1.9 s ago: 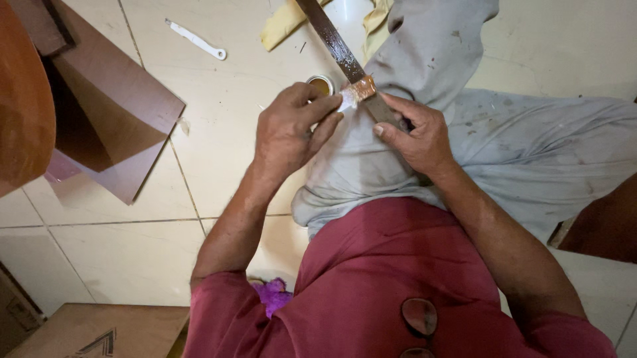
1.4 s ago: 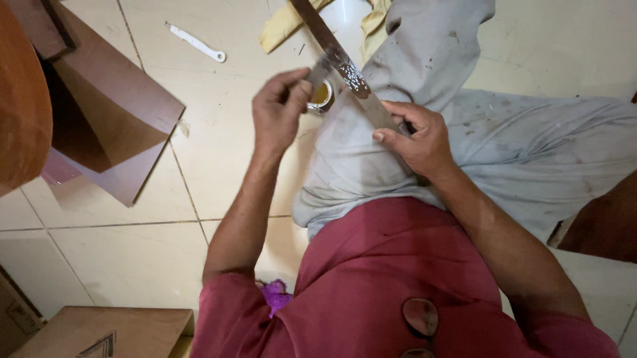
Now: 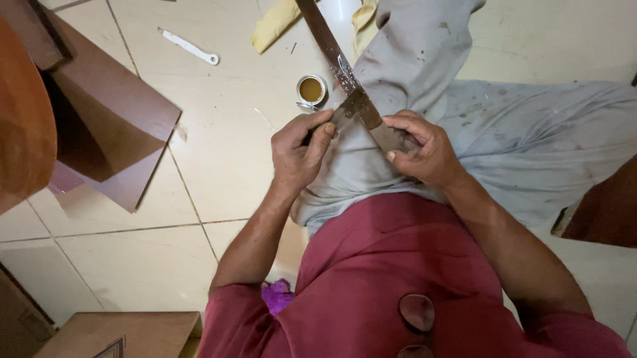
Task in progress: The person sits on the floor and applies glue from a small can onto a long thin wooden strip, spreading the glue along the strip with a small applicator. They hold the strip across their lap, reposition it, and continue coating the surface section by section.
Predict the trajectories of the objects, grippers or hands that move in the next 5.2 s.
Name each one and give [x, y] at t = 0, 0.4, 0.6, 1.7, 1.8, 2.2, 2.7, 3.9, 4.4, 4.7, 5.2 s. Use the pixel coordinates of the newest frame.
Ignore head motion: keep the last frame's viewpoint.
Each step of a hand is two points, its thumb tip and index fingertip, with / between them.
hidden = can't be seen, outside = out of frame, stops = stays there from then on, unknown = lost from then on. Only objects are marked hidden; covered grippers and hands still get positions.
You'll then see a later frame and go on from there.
long thin brown veneer strip: [334, 56] [335, 57] [336, 60] [358, 58] [360, 58] [369, 62] [353, 56] [359, 59] [365, 55] [356, 54] [363, 58]
small flat glue applicator: [340, 115] [355, 131] [351, 123] [362, 133] [365, 132] [379, 151] [360, 121] [362, 134] [376, 142] [345, 97] [362, 119]
left hand: [330, 125]/[328, 111] [343, 141]/[343, 128] [342, 137]/[342, 124] [346, 145]/[351, 132] [346, 148]/[355, 135] [361, 169]/[376, 154] [351, 137]/[351, 121] [354, 149]/[360, 135] [358, 158]/[371, 147] [333, 121]/[329, 102] [353, 140]/[354, 126]
right hand: [392, 156]/[383, 122] [396, 160]/[397, 99] [395, 160]/[399, 97] [406, 160]/[414, 100] [406, 159]/[415, 100] [409, 158]/[416, 101] [411, 158]/[421, 102] [409, 154]/[423, 99] stops

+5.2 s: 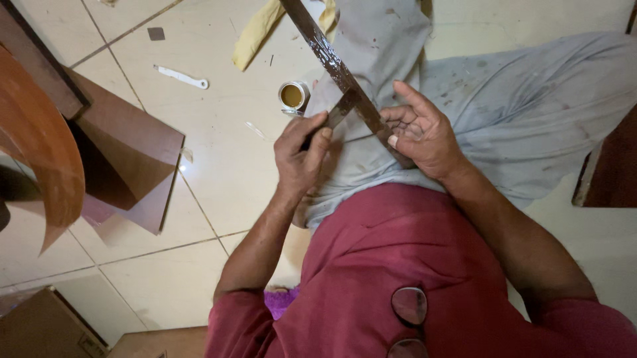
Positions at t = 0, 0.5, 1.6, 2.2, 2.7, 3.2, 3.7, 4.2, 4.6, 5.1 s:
long thin brown veneer strip: [326, 55] [326, 57] [345, 52] [396, 47] [398, 65] [400, 68] [398, 72] stops
small flat glue applicator: [335, 113] [364, 138] [358, 126] [392, 106] [388, 109] [402, 118] [395, 116] [400, 139] [410, 134] [350, 42]
left hand: [331, 135]/[329, 122] [348, 149]/[350, 134] [344, 140]/[345, 128] [378, 122]/[378, 104] [380, 125]/[377, 107] [377, 142]/[393, 127] [373, 140]/[381, 123] [378, 152]/[387, 135] [384, 151]/[398, 134] [340, 59]/[337, 42]
right hand: [393, 141]/[398, 84] [397, 147]/[399, 87] [407, 156]/[411, 105] [442, 149]/[452, 96] [442, 160]/[435, 145] [443, 170]/[440, 145] [439, 173]/[436, 145] stops

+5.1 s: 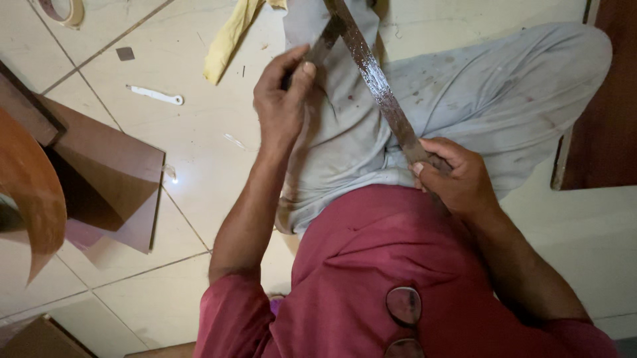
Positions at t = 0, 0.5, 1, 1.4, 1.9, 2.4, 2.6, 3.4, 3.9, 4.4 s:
long thin brown veneer strip: [373, 77] [375, 78] [370, 81] [374, 81] [377, 80] [400, 81] stops
small flat glue applicator: [320, 49] [354, 83] [353, 115] [371, 130] [389, 152] [250, 113] [258, 106] [244, 119] [253, 118] [256, 114]
left hand: [311, 66]/[307, 50] [341, 99]/[339, 82] [348, 124]/[348, 109] [362, 146]/[364, 131] [368, 157]/[372, 142] [246, 117]/[242, 110] [258, 109]/[256, 104] [249, 129]/[239, 118] [254, 123]/[245, 115] [251, 119]/[253, 116]
right hand: [419, 169]/[415, 142] [419, 174]/[413, 143] [415, 175]/[409, 148] [417, 172]/[413, 149] [420, 169]/[415, 150] [441, 180]/[429, 151] [445, 182]/[434, 152] stops

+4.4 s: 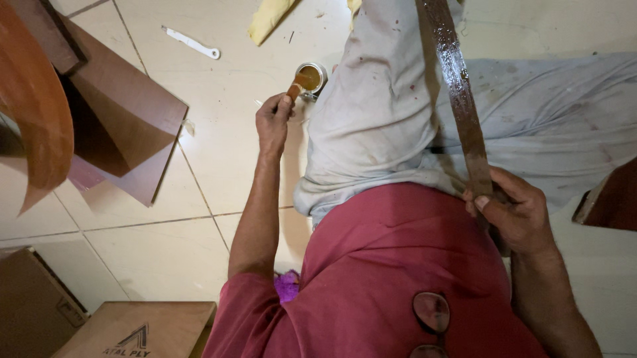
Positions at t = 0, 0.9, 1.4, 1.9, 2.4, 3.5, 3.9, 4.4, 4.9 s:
long thin brown veneer strip: [459, 87] [455, 91] [423, 86] [416, 80] [416, 81] [411, 80] [415, 84] stops
small flat glue applicator: [295, 89] [295, 95] [409, 162] [419, 178] [408, 173] [405, 130] [432, 183] [420, 169] [419, 167]
left hand: [289, 93]/[291, 91] [280, 95]/[292, 101] [379, 170]/[384, 161] [398, 180]/[403, 170] [393, 173]/[396, 164] [384, 145]/[383, 128] [415, 185]/[424, 172] [414, 182]/[420, 168] [404, 177]/[409, 164]
right hand: [482, 200]/[477, 168] [478, 200]/[473, 170] [462, 208]/[457, 182] [454, 206]/[448, 187] [450, 203]/[445, 189] [448, 203]/[443, 190] [448, 205]/[443, 193] [445, 204]/[444, 193] [447, 208]/[448, 191]

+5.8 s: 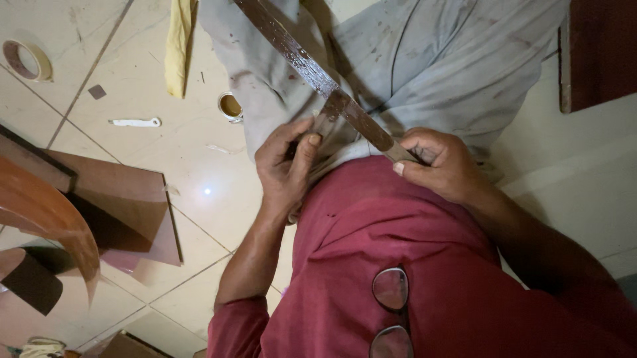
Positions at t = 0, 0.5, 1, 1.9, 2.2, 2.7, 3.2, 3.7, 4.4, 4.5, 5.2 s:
long thin brown veneer strip: [307, 68] [318, 75] [320, 75] [319, 76] [322, 75] [320, 76] [326, 79] [327, 78] [329, 68] [330, 68] [323, 81]
small flat glue applicator: [324, 120] [347, 138] [364, 153] [382, 163] [373, 156] [383, 162] [355, 141] [374, 164] [268, 85] [273, 72] [355, 159]
left hand: [314, 138]/[308, 123] [345, 160]/[347, 145] [348, 166]/[351, 150] [367, 178]/[370, 172] [352, 175]/[357, 166] [362, 178]/[363, 171] [357, 172]/[356, 166] [346, 183]/[348, 173] [267, 104]/[258, 96] [266, 98]/[255, 83] [357, 172]/[357, 155]
right hand: [398, 169]/[396, 158] [401, 170]/[398, 156] [408, 170]/[399, 151] [416, 172]/[410, 137] [414, 171]/[409, 136] [414, 170]/[413, 128] [417, 169]/[418, 126] [418, 171]/[420, 127] [425, 167]/[426, 126] [426, 168]/[426, 127] [416, 174]/[418, 132]

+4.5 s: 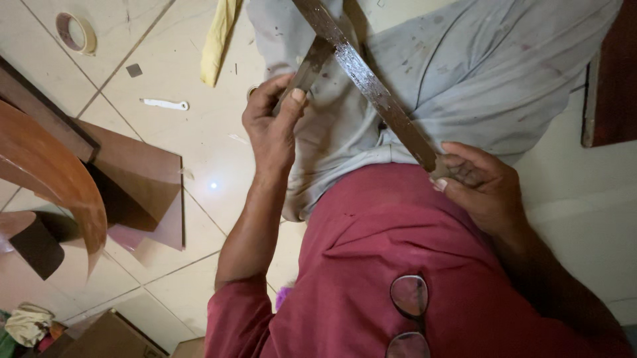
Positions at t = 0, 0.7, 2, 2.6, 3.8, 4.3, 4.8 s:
long thin brown veneer strip: [361, 77] [354, 87] [353, 90] [351, 88] [355, 60] [341, 62] [335, 72]
small flat glue applicator: [308, 73] [375, 166] [386, 164] [383, 182] [318, 84] [331, 94] [330, 102]
left hand: [298, 96]/[289, 80] [375, 179]/[378, 162] [379, 187]/[379, 173] [378, 193]/[381, 179] [332, 99]/[337, 90] [341, 105]/[352, 86] [335, 112]/[349, 94]
right hand: [443, 185]/[448, 145] [433, 189]/[440, 148] [428, 200]/[436, 154] [427, 200]/[434, 152] [435, 206]/[427, 155] [434, 213]/[423, 163] [388, 52]/[366, 55]

